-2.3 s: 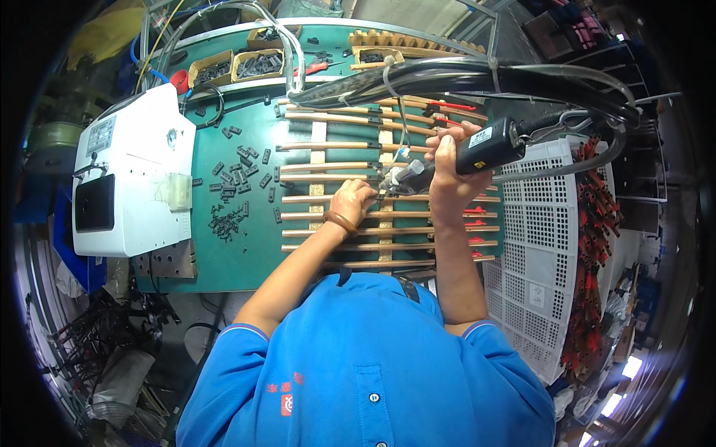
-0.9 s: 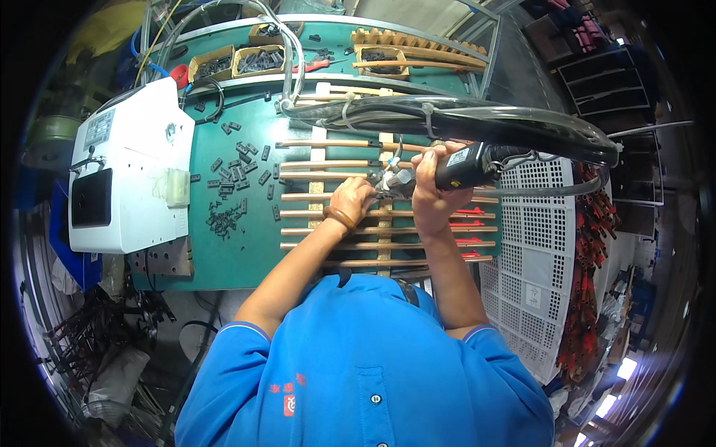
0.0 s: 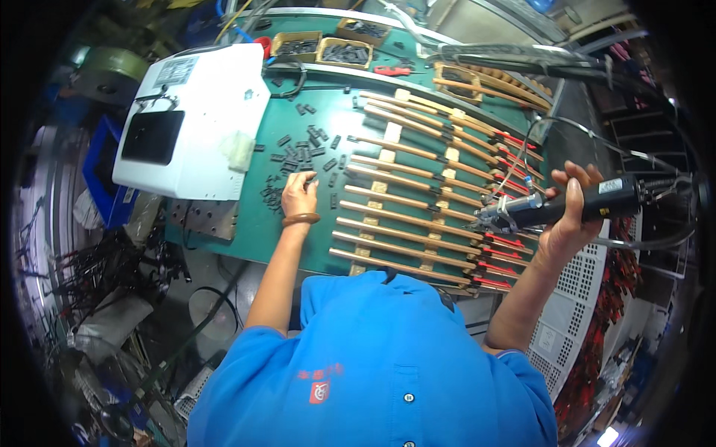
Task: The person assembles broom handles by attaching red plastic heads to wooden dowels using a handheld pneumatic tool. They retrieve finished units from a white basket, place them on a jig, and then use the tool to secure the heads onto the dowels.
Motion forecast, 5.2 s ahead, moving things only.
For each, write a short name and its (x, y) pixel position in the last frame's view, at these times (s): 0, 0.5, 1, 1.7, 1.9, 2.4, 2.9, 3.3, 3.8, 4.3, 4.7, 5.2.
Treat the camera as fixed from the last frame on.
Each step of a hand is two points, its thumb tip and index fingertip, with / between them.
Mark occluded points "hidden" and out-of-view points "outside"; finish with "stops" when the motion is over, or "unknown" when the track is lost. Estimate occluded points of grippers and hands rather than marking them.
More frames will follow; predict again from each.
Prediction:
black handheld pneumatic tool: (565, 206) (550, 204) (551, 204) (538, 227) (537, 227) (537, 215) (539, 219) (535, 217) (519, 212) (510, 215) (500, 218) (495, 224)
small black plastic clip: hidden hidden (318, 176) (421, 223) (419, 222) (414, 217) (409, 213) (422, 220) (427, 223) stops
left hand: (319, 186)/(321, 175) (328, 188)/(328, 183) (326, 178)/(320, 176) (417, 231)/(417, 220) (417, 240)/(425, 222) (409, 226)/(414, 219) (412, 219)/(415, 211) (417, 224)/(420, 214) stops
right hand: (572, 179)/(588, 163) (557, 180)/(571, 164) (555, 183)/(571, 169) (536, 206)/(555, 190) (531, 208)/(552, 193) (527, 195)/(548, 180) (530, 199)/(551, 183) (526, 196)/(548, 182) (507, 194)/(532, 181) (496, 195)/(521, 183) (482, 201)/(511, 191) (477, 204)/(499, 200)

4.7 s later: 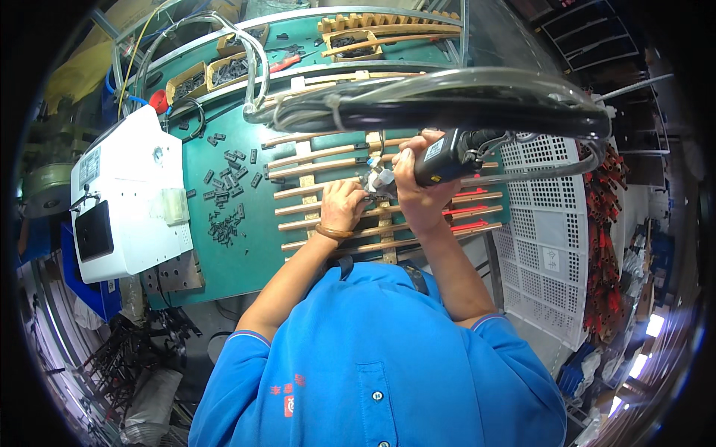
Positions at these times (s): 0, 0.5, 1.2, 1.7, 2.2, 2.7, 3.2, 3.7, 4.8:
black handheld pneumatic tool: (425, 165) (422, 173) (413, 164) (481, 162) (481, 166) (476, 169) (479, 171) (474, 183) (473, 181)
left hand: (368, 203)/(364, 195) (366, 202)/(363, 194) (367, 201)/(365, 191) (351, 214)/(351, 194) (355, 217)/(360, 202) (351, 210)/(356, 201) (360, 216)/(359, 211) (363, 217)/(361, 211) (354, 216)/(351, 192)
right hand: (400, 155)/(424, 132) (395, 160)/(415, 146) (390, 153)/(406, 138) (474, 135)/(491, 109) (465, 141)/(485, 117) (462, 149)/(481, 126) (463, 151)/(481, 127) (453, 167)/(473, 144) (451, 167)/(472, 144)

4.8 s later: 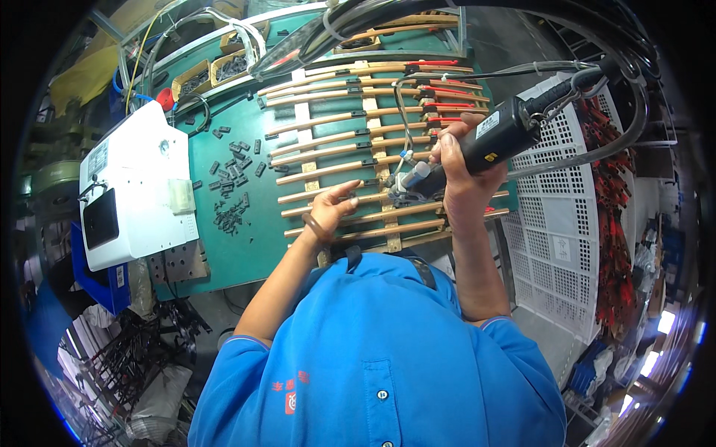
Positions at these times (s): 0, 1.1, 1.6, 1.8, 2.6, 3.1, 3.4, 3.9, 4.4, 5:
black handheld pneumatic tool: (469, 152) (448, 156) (439, 159) (430, 166) (416, 161) (485, 157) (477, 155) (487, 161) (486, 153) (484, 163)
small black plastic clip: hidden hidden hidden hidden hidden hidden hidden (252, 204) (264, 193) (356, 214)
left hand: (357, 202)/(354, 178) (374, 204)/(372, 198) (374, 204)/(370, 199) (374, 203)/(369, 199) (373, 203)/(369, 197) (248, 202)/(246, 204) (245, 236)/(239, 231) (255, 207)/(246, 202) (275, 197)/(269, 190) (355, 215)/(359, 197)
right hand: (445, 139)/(466, 115) (421, 142)/(444, 123) (413, 147)/(438, 126) (407, 152)/(432, 130) (392, 151)/(413, 134) (474, 127)/(493, 103) (476, 123)/(491, 98) (479, 129)/(498, 105) (473, 129)/(492, 106) (468, 141)/(489, 117)

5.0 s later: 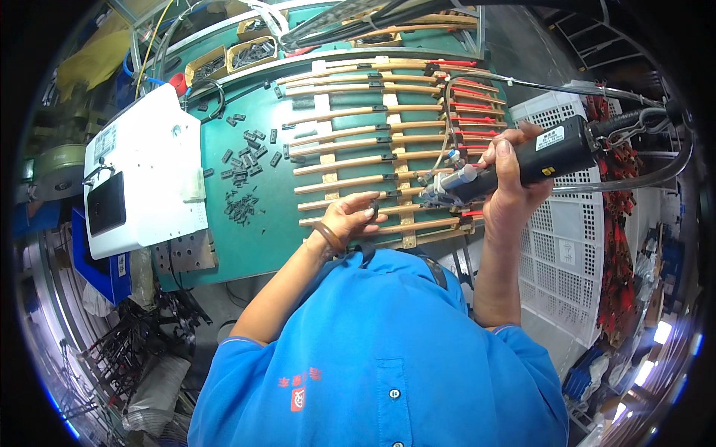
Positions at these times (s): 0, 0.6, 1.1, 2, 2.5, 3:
black handheld pneumatic tool: (512, 165) (487, 174) (483, 185) (469, 190) (457, 202) (451, 198)
small black plastic clip: (374, 209) (392, 207) stops
left hand: (374, 210)/(376, 192) (385, 215)/(393, 199) (390, 217)/(390, 209) stops
right hand: (499, 144)/(519, 121) (466, 155)/(489, 136) (459, 165)/(483, 147) (442, 175)/(467, 156) (432, 188)/(455, 175) (428, 186)/(451, 172)

